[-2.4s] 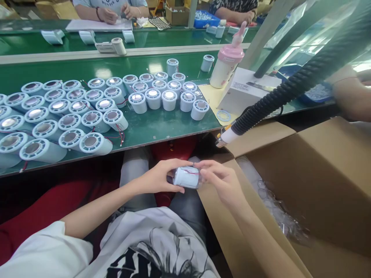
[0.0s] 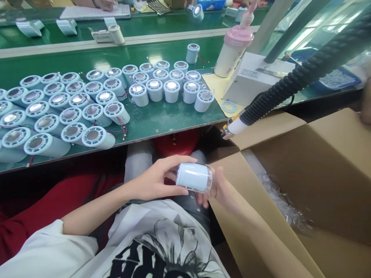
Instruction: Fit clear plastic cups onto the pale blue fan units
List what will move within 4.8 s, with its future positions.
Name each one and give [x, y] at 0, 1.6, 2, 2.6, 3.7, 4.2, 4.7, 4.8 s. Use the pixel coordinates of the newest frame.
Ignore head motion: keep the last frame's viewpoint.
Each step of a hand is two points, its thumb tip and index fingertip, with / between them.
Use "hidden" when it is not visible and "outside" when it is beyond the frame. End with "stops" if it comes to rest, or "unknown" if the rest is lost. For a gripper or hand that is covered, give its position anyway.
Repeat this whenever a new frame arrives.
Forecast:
pale blue fan unit: [193, 177] [165, 50] stops
pale blue fan unit: [98, 138] hidden [98, 144] [101, 140] [186, 171] [192, 178] [197, 179] [198, 179]
clear plastic cup: [197, 178] [162, 54] stops

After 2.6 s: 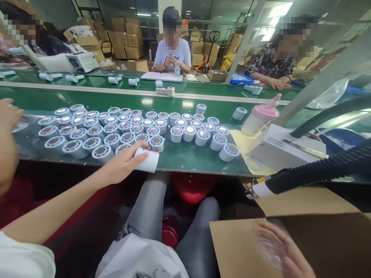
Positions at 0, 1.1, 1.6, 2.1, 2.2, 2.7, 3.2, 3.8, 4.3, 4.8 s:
pale blue fan unit: [147, 160] [210, 215] [215, 226] [221, 230] [222, 230] [216, 229] [217, 232] [215, 235] [216, 233] [217, 228]
clear plastic cup: hidden [223, 230] [221, 232] [223, 233] [223, 234] [219, 233] [220, 236] [218, 238] [218, 236] [218, 231]
left hand: [153, 156]/[153, 156] [214, 228]/[217, 213] [211, 246]/[226, 216] [215, 250]/[232, 215] [214, 251]/[233, 215] [209, 250]/[228, 214] [204, 253]/[230, 219] [204, 255]/[230, 221] [203, 252]/[230, 219] [211, 245]/[225, 212]

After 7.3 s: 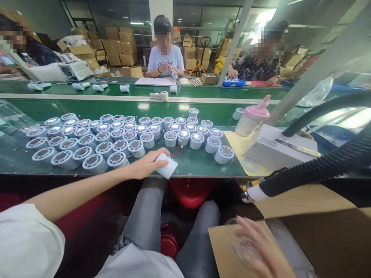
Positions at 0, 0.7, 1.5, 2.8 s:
pale blue fan unit: [166, 165] [213, 227] [219, 239] [219, 242]
clear plastic cup: [246, 246] [225, 236] [223, 242] [221, 245]
left hand: [170, 160]/[173, 159] [211, 254]/[222, 217] [210, 262]/[227, 221] [204, 262]/[227, 226]
right hand: [253, 252]/[239, 222] [227, 227]/[228, 241] [227, 267]/[229, 232] [237, 228]/[218, 236]

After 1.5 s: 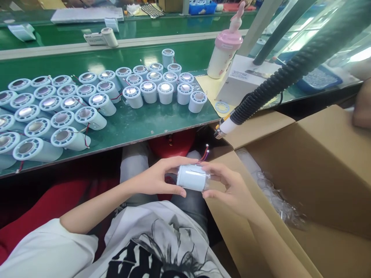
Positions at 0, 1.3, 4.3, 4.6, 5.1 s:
pale blue fan unit: [192, 178] [192, 180] [160, 44] stops
pale blue fan unit: [103, 104] [103, 104] [136, 130] [169, 173] [175, 167]
clear plastic cup: [198, 178] [196, 181] [160, 46] stops
clear plastic cup: hidden hidden [277, 171] [190, 163] [189, 173]
left hand: [187, 197]/[199, 162] [183, 198]/[199, 166] [137, 124]/[144, 125] [179, 155]/[180, 166] [183, 181]/[184, 158]
right hand: [202, 194]/[201, 170] [207, 164]/[194, 176] [277, 163]/[256, 171] [189, 176]/[182, 156] [189, 171]/[189, 179]

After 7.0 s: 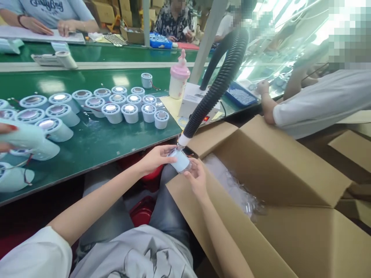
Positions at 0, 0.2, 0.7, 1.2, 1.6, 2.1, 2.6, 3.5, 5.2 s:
pale blue fan unit: [179, 160] [178, 156] [178, 160] [177, 157] [174, 166] [168, 190] [164, 195] [162, 190] [126, 79]
clear plastic cup: [184, 163] [182, 159] [181, 162] [180, 159] [180, 168] [176, 191] [169, 196] [165, 191] [126, 81]
left hand: [178, 161]/[180, 148] [176, 155]/[178, 144] [177, 158]/[174, 150] [177, 159]/[176, 146] [169, 178]/[173, 154] [161, 216]/[174, 175] [158, 223]/[172, 180] [162, 208]/[168, 176] [134, 82]/[130, 78]
right hand: [184, 171]/[187, 161] [183, 165]/[185, 156] [185, 166]/[184, 157] [184, 167]/[184, 156] [179, 180]/[182, 164] [181, 205]/[180, 182] [181, 187]/[177, 189] [179, 193]/[175, 181] unknown

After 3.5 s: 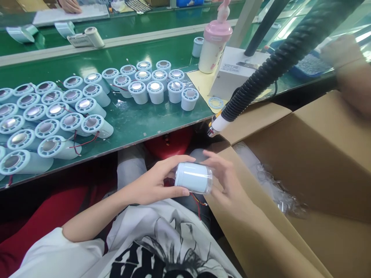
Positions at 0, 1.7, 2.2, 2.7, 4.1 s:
pale blue fan unit: [193, 178] [148, 45] [141, 46] stops
pale blue fan unit: [138, 92] [138, 92] [134, 94] [150, 136] [190, 168]
clear plastic cup: [197, 178] [149, 48] [142, 49] stops
left hand: [189, 194]/[196, 162] [157, 50]/[153, 46] [146, 101]/[134, 94] [146, 136]/[150, 127] [190, 184]/[195, 155]

